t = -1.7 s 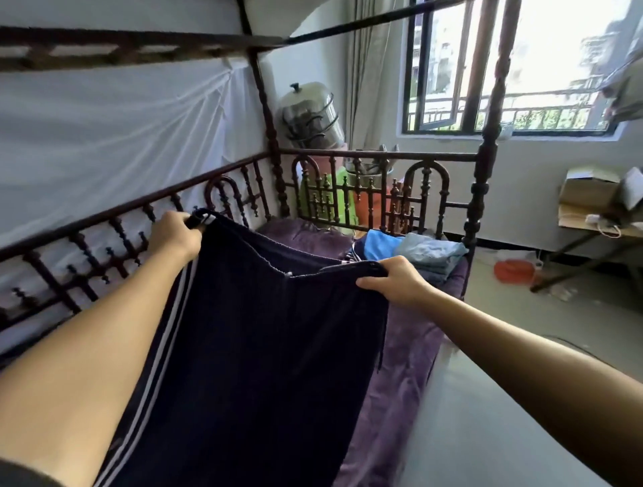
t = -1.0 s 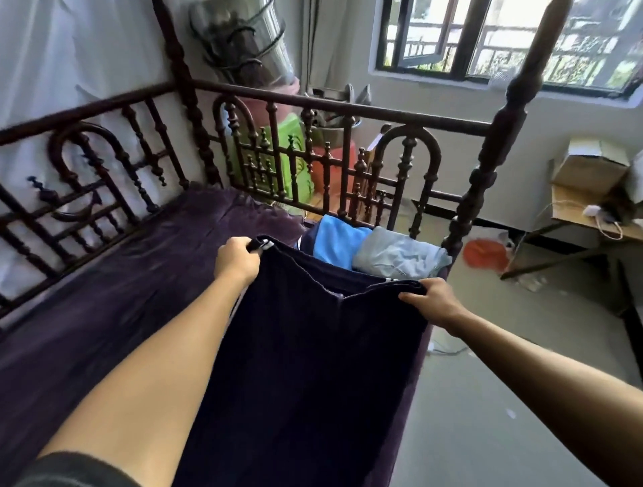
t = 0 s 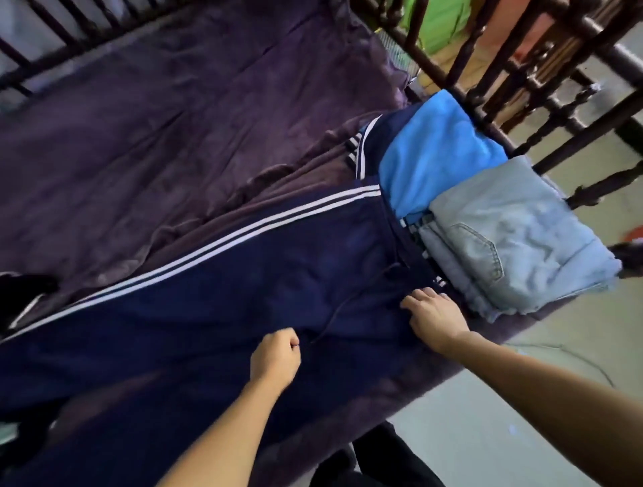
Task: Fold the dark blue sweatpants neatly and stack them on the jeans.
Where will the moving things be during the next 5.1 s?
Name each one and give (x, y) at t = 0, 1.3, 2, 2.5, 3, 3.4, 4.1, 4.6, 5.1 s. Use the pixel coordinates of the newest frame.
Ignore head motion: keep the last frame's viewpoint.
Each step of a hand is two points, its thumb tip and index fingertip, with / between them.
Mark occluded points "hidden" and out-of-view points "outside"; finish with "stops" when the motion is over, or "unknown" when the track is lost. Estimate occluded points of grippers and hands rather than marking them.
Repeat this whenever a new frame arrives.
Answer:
dark blue sweatpants with white stripes: (221, 326) (207, 289) (194, 299) (121, 347) (63, 338) (78, 340) (93, 346) (80, 352) (181, 298)
left hand: (291, 343)/(296, 344) (179, 256)/(175, 244) (38, 485)/(26, 459) outside/(35, 477) outside outside outside outside (131, 341)/(130, 327)
right hand: (414, 315)/(402, 301) (349, 185)/(349, 171) (170, 359)/(173, 352) (83, 404)/(103, 407) outside (79, 383)/(83, 380) (48, 404)/(46, 390) (87, 411)/(93, 379) (200, 365)/(203, 337)

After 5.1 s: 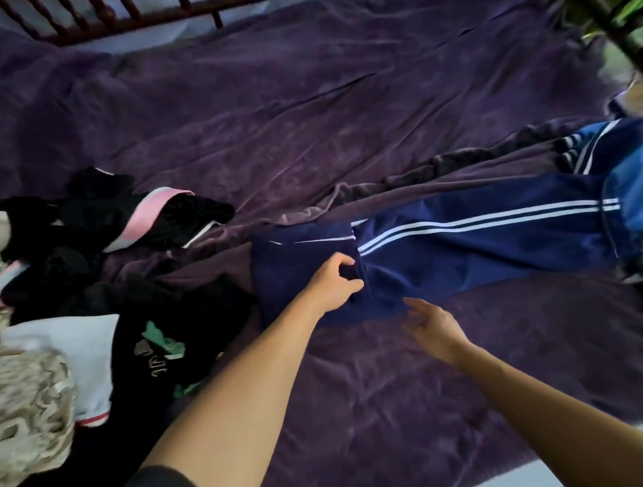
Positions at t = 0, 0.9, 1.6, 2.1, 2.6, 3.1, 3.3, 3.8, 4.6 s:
dark blue sweatpants with white stripes: (432, 251) (425, 249) (420, 239) (395, 247) (366, 247) (329, 263) (331, 264) (398, 350) outside
left hand: (358, 283)/(355, 268) (403, 286)/(393, 270) (384, 284)/(376, 277) (293, 279)/(262, 273) (293, 281)/(289, 284) (268, 265)/(246, 275) (304, 261)/(269, 256) (330, 332)/(335, 304) outside
right hand: (407, 326)/(404, 299) (580, 221)/(612, 209) (443, 220)/(459, 206) (473, 223)/(490, 216) (391, 233)/(412, 217) (370, 255)/(373, 232) (358, 258)/(377, 230) (409, 327)/(426, 288) outside

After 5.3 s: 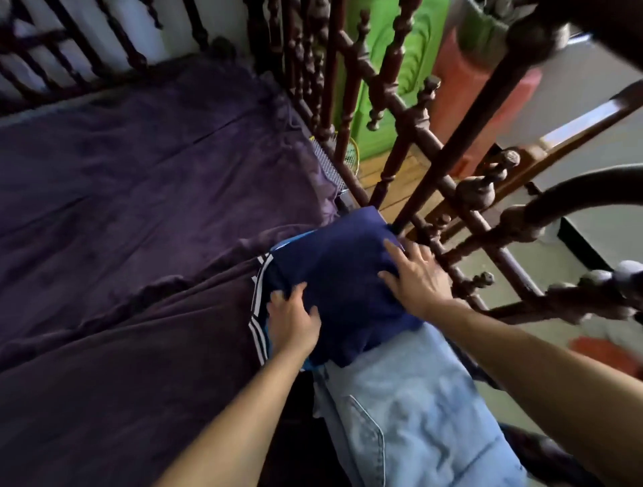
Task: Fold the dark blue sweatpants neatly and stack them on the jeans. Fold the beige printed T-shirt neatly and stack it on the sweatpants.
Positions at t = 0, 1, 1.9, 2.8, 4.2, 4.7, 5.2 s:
dark blue sweatpants with white stripes: (344, 281) (343, 258) stops
left hand: (313, 306)/(301, 280) outside/(279, 478) unknown
right hand: (381, 272)/(387, 239) (377, 394)/(364, 363) unknown

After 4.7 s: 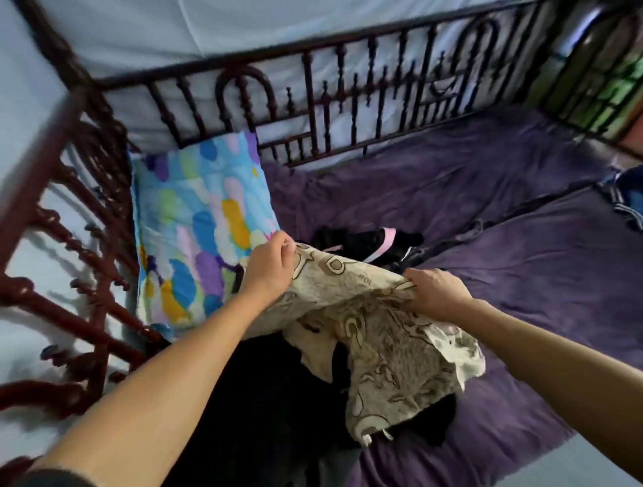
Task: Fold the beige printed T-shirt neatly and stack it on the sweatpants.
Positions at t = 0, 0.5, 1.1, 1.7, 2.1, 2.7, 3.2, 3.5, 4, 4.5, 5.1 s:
beige letter-print shirt: (362, 326) (299, 241) (314, 272) (311, 230) (283, 225) (353, 230) (394, 226) (444, 198) (483, 208) (412, 205) (497, 317)
left hand: (290, 242)/(290, 250) (249, 102)/(223, 113) (263, 238)/(242, 195) (300, 19)/(303, 19) (203, 163)/(192, 123) (263, 91)/(250, 97) (292, 201)/(297, 150) (393, 208)/(411, 201) (471, 221)/(481, 211) outside (498, 270)/(488, 279)
right hand: (390, 300)/(404, 282) (408, 165)/(434, 166) (368, 131)/(397, 114) (370, 210)/(365, 183) (378, 96)/(394, 70) (413, 67)/(381, 117) (473, 31)/outside outside outside (590, 35)/(634, 32) (622, 130)/(629, 102)

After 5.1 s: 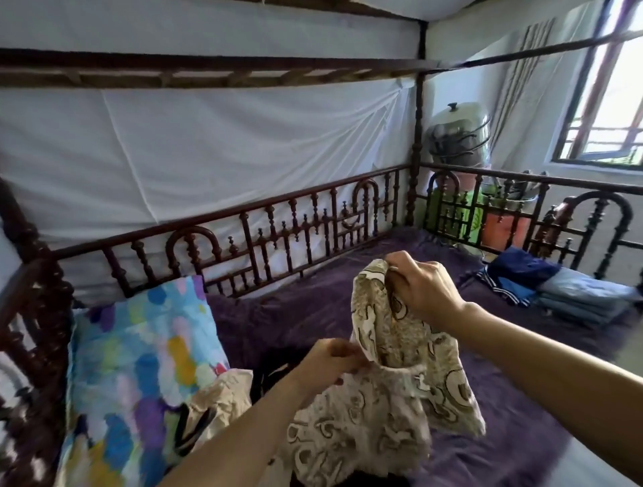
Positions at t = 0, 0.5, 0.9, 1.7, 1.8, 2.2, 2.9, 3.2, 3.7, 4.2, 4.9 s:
beige letter-print shirt: (387, 392) (480, 404) (538, 372) (513, 330) (512, 326) (517, 315) (524, 329) (516, 338) (500, 340) (488, 341) (491, 340)
left hand: (368, 354)/(368, 363) (429, 344)/(409, 358) (444, 263)/(438, 273) (489, 283)/(466, 285) (483, 294)/(468, 292) (467, 277)/(464, 275) (474, 317)/(470, 319) (456, 344)/(450, 346) (421, 344)/(421, 348) (437, 349)/(429, 362) (479, 387)/(475, 396)
right hand: (385, 272)/(385, 259) (502, 278)/(504, 271) (597, 290)/(595, 288) (561, 303)/(570, 306) (560, 299)/(568, 302) (562, 299)/(571, 302) (543, 309)/(538, 310) (490, 295)/(485, 294) (466, 293)/(468, 295) (470, 310)/(464, 305) (556, 367)/(536, 365)

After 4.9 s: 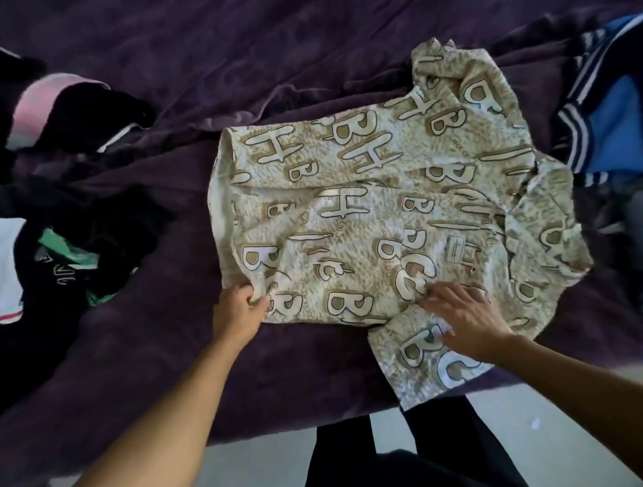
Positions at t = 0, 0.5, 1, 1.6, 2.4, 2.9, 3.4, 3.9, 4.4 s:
beige letter-print shirt: (392, 226) (397, 253) (388, 251) (406, 264) (375, 180) (398, 179) (399, 183) (390, 188) (344, 181)
left hand: (267, 296)/(257, 299) (252, 363)/(244, 351) (333, 367)/(335, 340) (293, 371)/(300, 355) (293, 190)/(295, 169) (370, 191)/(375, 171) (362, 186)/(359, 177) (444, 209)/(456, 184) (293, 214)/(299, 209)
right hand: (443, 333)/(422, 305) (519, 380)/(505, 348) (469, 403)/(464, 374) (569, 336)/(563, 343) (464, 118)/(459, 127) (471, 66)/(496, 53) (513, 176)/(480, 173) (515, 161)/(518, 166) (408, 155)/(420, 138)

